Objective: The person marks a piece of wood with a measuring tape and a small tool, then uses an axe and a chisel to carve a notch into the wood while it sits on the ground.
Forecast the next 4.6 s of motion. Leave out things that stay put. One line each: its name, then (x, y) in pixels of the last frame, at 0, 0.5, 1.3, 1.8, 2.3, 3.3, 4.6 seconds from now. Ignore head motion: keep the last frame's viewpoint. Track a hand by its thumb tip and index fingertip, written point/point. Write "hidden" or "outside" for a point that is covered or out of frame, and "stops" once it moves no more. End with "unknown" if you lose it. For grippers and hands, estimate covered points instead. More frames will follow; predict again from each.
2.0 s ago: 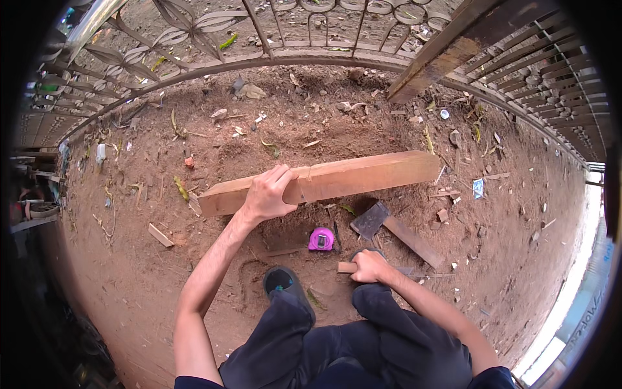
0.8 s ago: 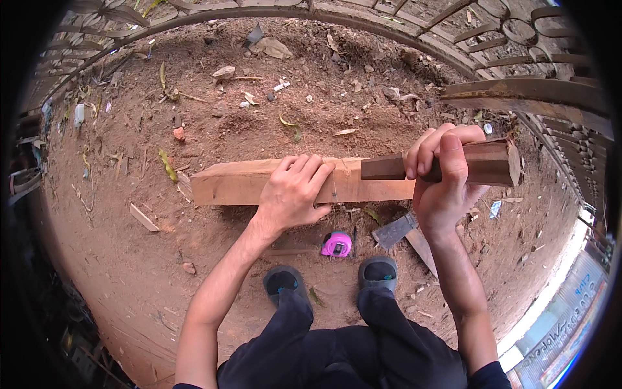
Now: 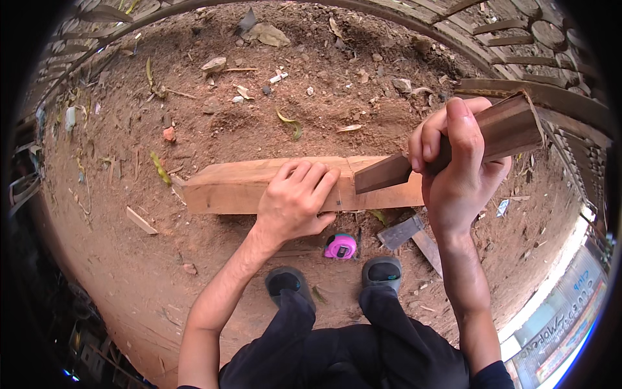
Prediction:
thick reddish wooden beam: (342, 183) (342, 184) (341, 183) (346, 185) (357, 202) stops
wooden-handled chisel: (439, 154) (438, 151) (437, 147) (428, 133) (408, 158) (403, 226) (417, 209)
wooden-handled axe: (418, 238) (418, 238) (418, 238) (418, 238) (418, 238) (418, 238) (451, 286)
left hand: (327, 212)/(338, 171) (326, 211)/(338, 171) (327, 213)/(338, 171) (331, 209)/(337, 169) (489, 285)/(503, 70) (459, 225)/(438, 232) (455, 210)/(430, 220)

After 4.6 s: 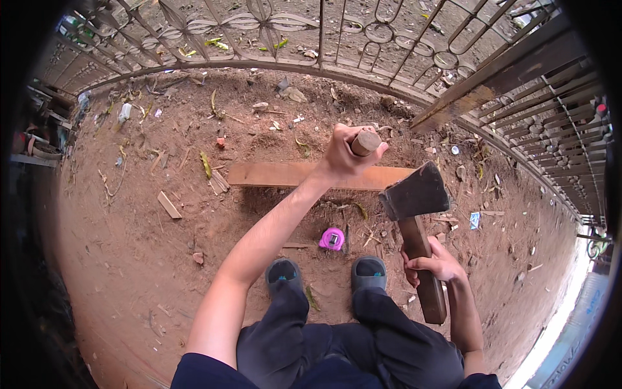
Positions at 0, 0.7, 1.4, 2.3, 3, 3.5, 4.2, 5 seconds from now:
wooden-handled chisel: (362, 147) (348, 141) (353, 138) (362, 141) (366, 141) (359, 145) (349, 125) (350, 120)
wooden-handled axe: (417, 238) (414, 181) (430, 163) hidden hidden (418, 197) (387, 205) (383, 205)
left hand: (382, 145)/(371, 154) (371, 136)/(360, 147) (375, 137)/(366, 148) (379, 140)/(366, 150) (380, 140)/(365, 151) (378, 143)/(365, 152) (372, 123)/(359, 135) (373, 118)/(365, 128)
right hand: (409, 266)/(410, 262) (415, 206)/(417, 209) (433, 189)/(434, 193) (564, 180)/(556, 156) (553, 206)/(544, 171) (408, 214)/(408, 219) (381, 212)/(382, 218) (379, 209)/(380, 208)

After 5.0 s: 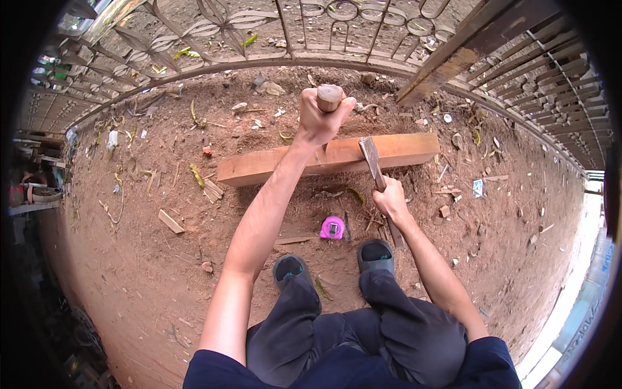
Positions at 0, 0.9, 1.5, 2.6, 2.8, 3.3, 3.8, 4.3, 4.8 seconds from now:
wooden-handled chisel: (327, 107) (325, 113) (316, 101) (309, 142) (310, 142) (316, 148) (315, 148) (323, 151) (330, 149)
wooden-handled axe: (381, 186) (409, 155) (389, 195) (385, 194) (384, 194) (385, 194) (384, 193) (387, 192) (407, 168)
left hand: (351, 100)/(344, 113) (350, 105)/(337, 121) (333, 75)/(320, 87) (327, 127)/(316, 139) (330, 127)/(320, 141) (336, 135)/(328, 150) (337, 138)/(328, 153) (347, 142)/(337, 156) (356, 140)/(343, 153)
right hand: (377, 191)/(379, 189) (395, 168)/(397, 177) (383, 199)/(386, 204) (381, 198)/(382, 201) (380, 198)/(382, 201) (380, 198)/(382, 201) (380, 198)/(383, 201) (381, 196)/(384, 201) (401, 186)/(403, 192)

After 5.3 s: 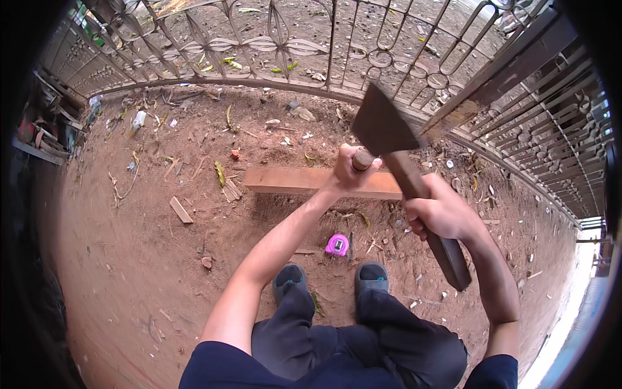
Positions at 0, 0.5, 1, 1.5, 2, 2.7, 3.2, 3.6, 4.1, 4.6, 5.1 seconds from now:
wooden-handled chisel: (361, 162) (364, 164) (361, 165) (348, 170) (347, 174) (358, 176) (356, 168) (355, 133) (356, 136) (344, 138) (331, 141)
wooden-handled axe: (409, 181) (532, 126) (522, 132) (449, 199) (434, 218) (416, 208) (399, 215) (397, 210) (413, 203) (397, 231) (396, 230)
left hand: (377, 160)/(372, 163) (385, 163)/(372, 170) (378, 162)/(367, 170) (367, 162)/(364, 169) (366, 172)/(357, 181) (375, 174)/(366, 179) (379, 160)/(370, 170) (375, 124)/(369, 137) (375, 129)/(371, 141) (359, 110)/(352, 122) (340, 115)/(330, 131)
right hand: (414, 204)/(414, 204) (495, 170)/(488, 159) (499, 173)/(492, 171) (442, 204)/(440, 206) (424, 224)/(425, 226) (417, 234)/(418, 235) (394, 221)/(395, 225) (393, 214)/(394, 219) (406, 208)/(406, 213) (393, 233)/(393, 236) (392, 233)/(394, 236)

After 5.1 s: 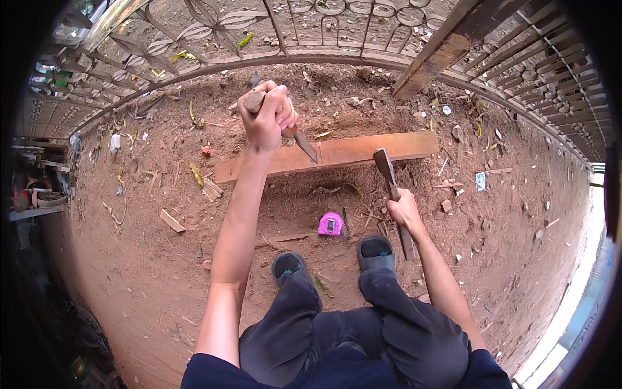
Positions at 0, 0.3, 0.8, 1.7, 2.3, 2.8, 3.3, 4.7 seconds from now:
wooden-handled chisel: (282, 123) (298, 139) (304, 140) (304, 143) (302, 149) (330, 141) (334, 147) (296, 120)
wooden-handled axe: (395, 197) (396, 197) (395, 197) (395, 197) (394, 195) (437, 156) (400, 185) (402, 195)
left hand: (286, 87)/(277, 111) (304, 107)/(295, 128) (312, 111)/(304, 130) (315, 117)/(306, 137) (327, 134)/(320, 144) (348, 135)/(339, 150) (354, 135)/(345, 147) (296, 90)/(287, 107)
right hand: (391, 202)/(393, 204) (391, 202)/(393, 203) (391, 202)/(392, 203) (391, 202)/(393, 203) (391, 201)/(393, 205) (426, 190)/(428, 187) (406, 221)/(409, 222) (395, 199)/(396, 203)

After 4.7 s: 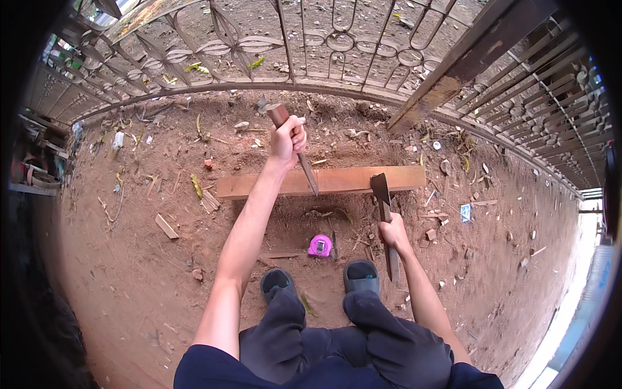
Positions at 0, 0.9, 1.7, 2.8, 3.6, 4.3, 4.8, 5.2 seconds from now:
thick reddish wooden beam: (322, 181) (322, 181) (322, 181) (317, 194) (320, 174) stops
wooden-handled chisel: (294, 146) (294, 266) (258, 230) (264, 248) (267, 234) (253, 201) (287, 118) (297, 118)
wooden-handled axe: (387, 222) (379, 233) stops
left hand: (297, 118)/(288, 133) (302, 271)/(304, 259) (275, 232)/(281, 194) (279, 249)/(286, 216) (279, 233)/(282, 213) (275, 199)/(279, 196) (296, 97)/(286, 109) (301, 96)/(293, 107)
right hand: (380, 225)/(381, 229) (402, 235)/(402, 223) (422, 308)/(430, 274) (354, 207)/(352, 178) (333, 196)/(334, 151) (329, 171)/(335, 141) (371, 183)/(374, 168) (372, 186)/(375, 170)

